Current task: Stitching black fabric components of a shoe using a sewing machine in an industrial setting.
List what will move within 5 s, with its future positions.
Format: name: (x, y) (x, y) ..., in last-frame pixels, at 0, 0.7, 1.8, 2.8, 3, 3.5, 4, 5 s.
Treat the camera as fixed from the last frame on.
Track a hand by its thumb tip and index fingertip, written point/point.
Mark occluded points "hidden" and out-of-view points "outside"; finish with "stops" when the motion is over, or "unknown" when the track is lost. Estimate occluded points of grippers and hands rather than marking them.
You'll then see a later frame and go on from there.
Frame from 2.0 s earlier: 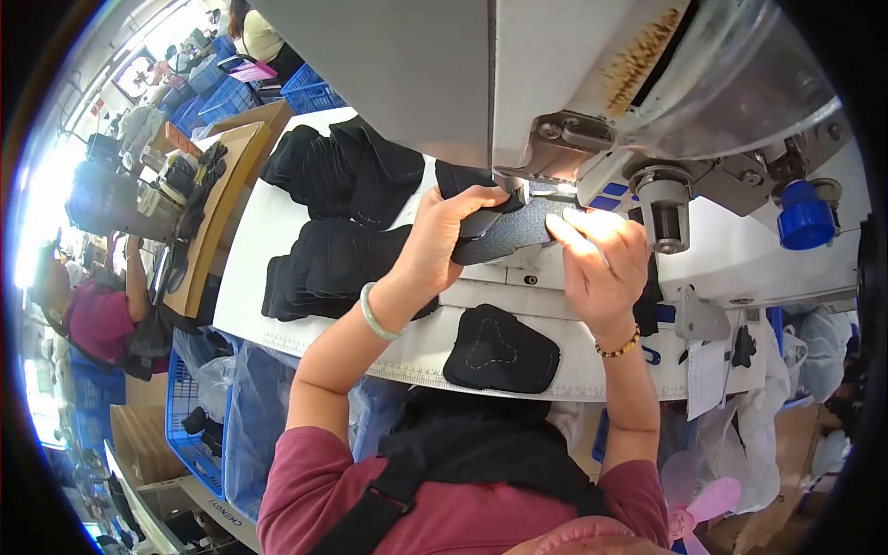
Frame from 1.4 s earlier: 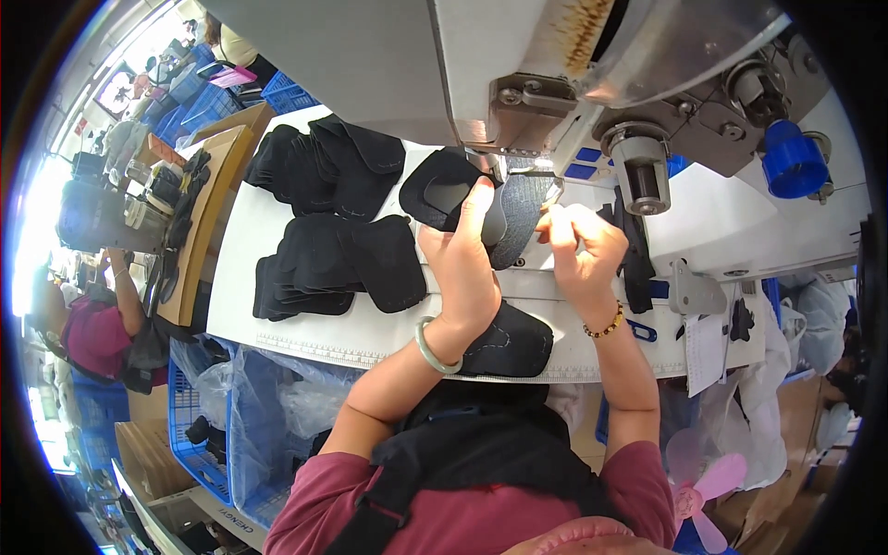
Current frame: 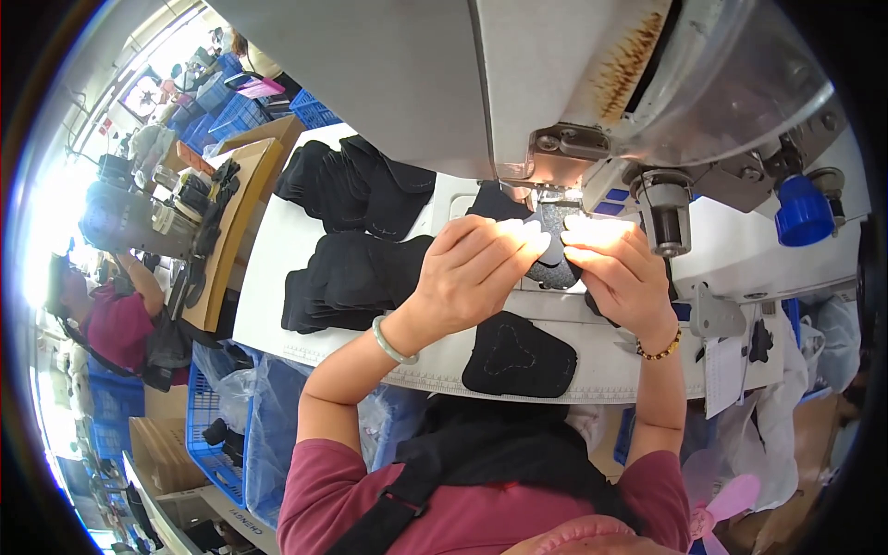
black fabric shoe panel with patch: (534, 236) (520, 225) (529, 211) (500, 229) (499, 231) (496, 237) (496, 231) (517, 206)
left hand: (511, 260)/(537, 237) (505, 225)/(522, 212) (496, 227)/(513, 211) (455, 232)/(513, 201) (461, 244)/(518, 203) (491, 266)/(517, 223) (505, 271)/(532, 240) (489, 217)/(513, 200)
right hand: (578, 267)/(569, 254) (559, 262)/(550, 243) (544, 252)/(543, 235) (560, 234)/(559, 214) (551, 247)/(552, 225) (553, 279)/(547, 275) (571, 270)/(569, 263) (544, 242)/(547, 224)

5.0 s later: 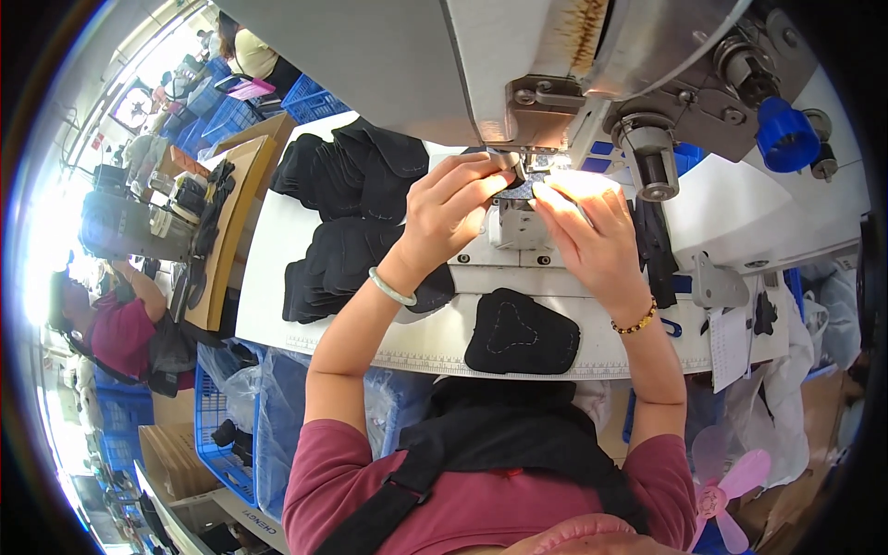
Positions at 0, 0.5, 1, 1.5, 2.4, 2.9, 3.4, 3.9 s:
black fabric shoe panel with patch: (511, 180) (476, 190) (483, 209) (493, 226) (536, 233) (536, 220) (519, 213) (518, 201)
left hand: (483, 193)/(505, 174) (494, 160)/(500, 155) (492, 172)/(504, 167) (489, 175)/(504, 174) (519, 218)/(524, 209) (517, 192)/(514, 175) (502, 170)/(509, 158) (497, 171)/(503, 156)
right hand: (539, 215)/(541, 197) (544, 219)/(539, 200) (525, 232)/(509, 211) (545, 242)/(533, 223) (585, 232)/(582, 210) (589, 222)/(585, 202) (578, 226)/(564, 206) (570, 227)/(558, 205)

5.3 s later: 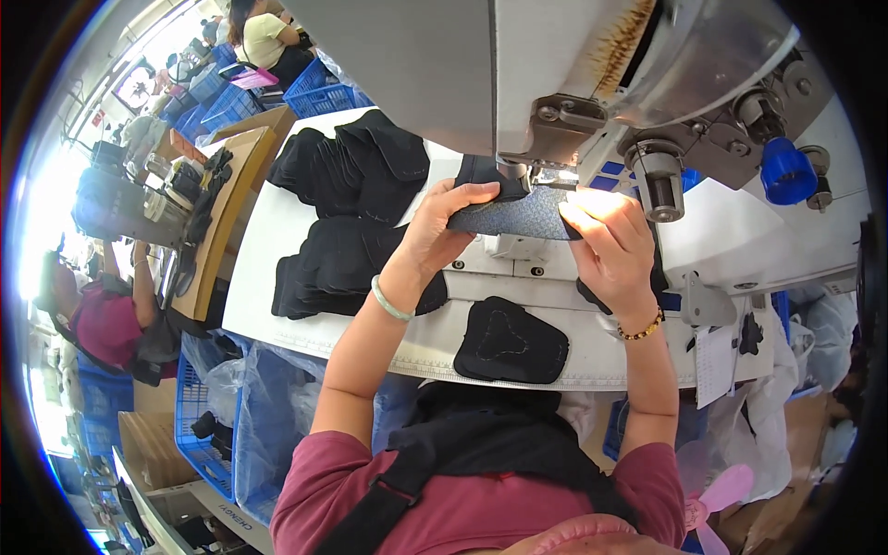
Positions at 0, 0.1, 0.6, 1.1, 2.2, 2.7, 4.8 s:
black fabric shoe panel with patch: (511, 208) (513, 206) (505, 208) (422, 221) (351, 259) stops
black fabric shoe panel: (511, 341) (511, 341) (511, 341) (511, 341) (521, 324) (542, 283) (521, 206)
small black three-lobed patch: (588, 290) (588, 290) (588, 290) (598, 283) (526, 324) (533, 280) (494, 189)
left hand: (484, 185)/(488, 183) (488, 185)/(492, 185) (494, 201)/(510, 209) (402, 215)/(383, 174) (522, 327)/(509, 292) (532, 285)/(524, 274) (490, 162)/(498, 157)
right hand: (575, 230)/(565, 213) (585, 222)/(574, 206) (631, 232)/(628, 212) (604, 307)/(611, 292) (530, 350)/(528, 334) (541, 312)/(540, 297) (536, 247)/(519, 201)

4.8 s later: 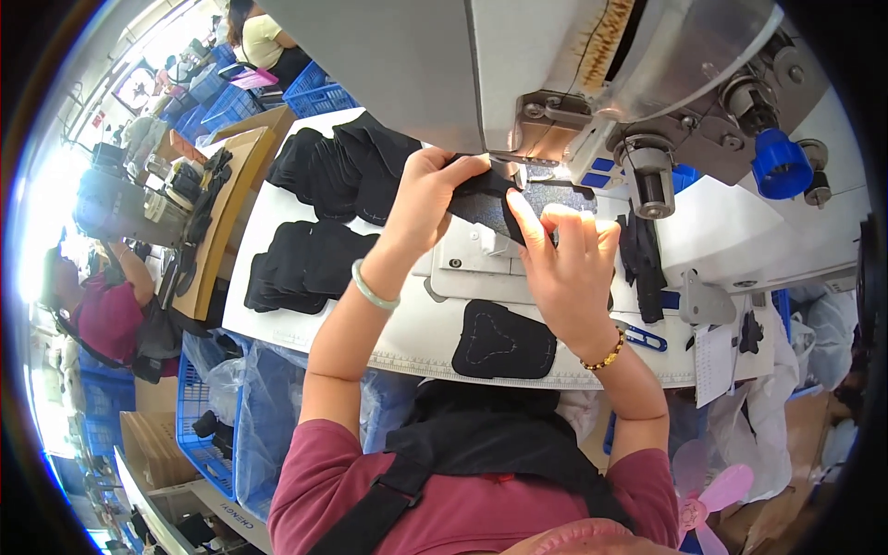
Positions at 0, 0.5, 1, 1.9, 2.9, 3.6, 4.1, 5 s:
black fabric shoe panel: (511, 204) (510, 203) (507, 210) (504, 211) (520, 219) (513, 209) (511, 198) (517, 189)
small black three-lobed patch: (486, 187) (483, 191) (483, 200) (487, 213) (533, 228) hidden hidden hidden
left hand: (484, 161)/(491, 155) (492, 169)/(501, 168) (491, 177)/(499, 173) (503, 204)/(503, 200) (506, 243)/(528, 221) (493, 214)/(512, 199) (484, 196)/(500, 185) (487, 216)/(504, 199)
right hand: (531, 245)/(512, 199) (535, 242)/(521, 204) (565, 237)/(544, 211) (523, 244)/(521, 252) (571, 246)/(562, 231) (543, 241)/(535, 223) (535, 229)/(530, 205) (536, 225)/(536, 208)

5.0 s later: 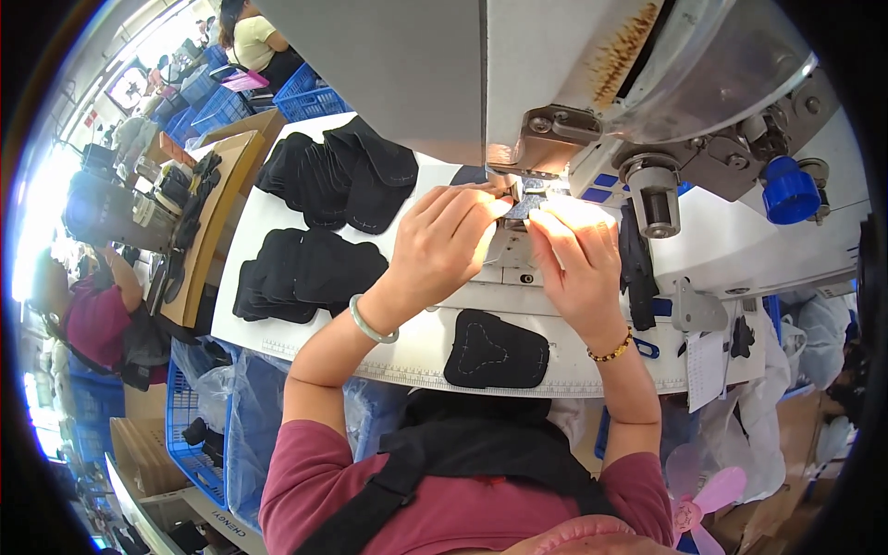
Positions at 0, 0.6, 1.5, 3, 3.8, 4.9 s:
black fabric shoe panel: (511, 198) (480, 220) (475, 233) (460, 198) (479, 232) (508, 253)
small black three-lobed patch: hidden hidden (516, 238) hidden (488, 200) (494, 232)
left hand: (480, 226)/(498, 209) (453, 225)/(492, 198) (483, 269)/(513, 242) (476, 171)/(489, 150) (480, 193)/(490, 192) (497, 233)/(500, 216)
right hand: (530, 235)/(530, 218) (535, 226)/(537, 203) (546, 265)/(546, 256) (528, 233)/(527, 214) (517, 254)/(505, 233) (558, 269)/(555, 255)

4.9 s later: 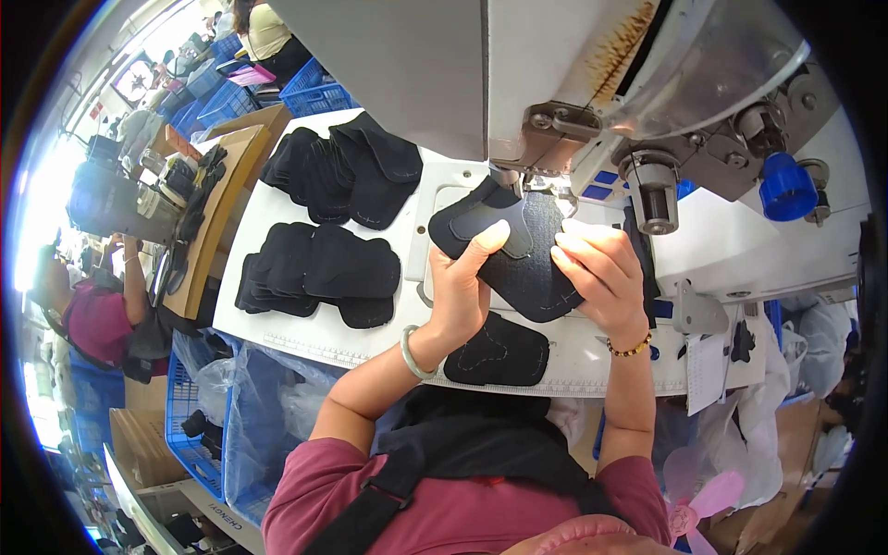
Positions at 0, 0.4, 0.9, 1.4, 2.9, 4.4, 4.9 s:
black fabric shoe panel: (511, 250) (526, 243) (512, 231) (509, 220) (500, 216) (363, 264) (361, 264)
black fabric shoe panel: (499, 352) (499, 352) (499, 352) (499, 352) (499, 352) (499, 352) (504, 331)
small black three-lobed patch: (497, 228) (500, 225) (491, 194) (492, 188) (494, 190) hidden hidden
small black three-lobed patch: hidden hidden hidden hidden (576, 293) (564, 290) (507, 337)
left hand: (499, 229)/(503, 212) (519, 226)/(517, 209) (500, 197)/(506, 188) (495, 173)/(493, 155) (482, 184)/(494, 182) (350, 262)/(328, 230) (494, 342)/(489, 321)
right hand: (560, 267)/(557, 252) (574, 254)/(573, 230) (569, 256)/(562, 233) (570, 245)/(554, 223) (567, 233)/(559, 223) (565, 325)/(571, 313) (517, 362)/(510, 343)

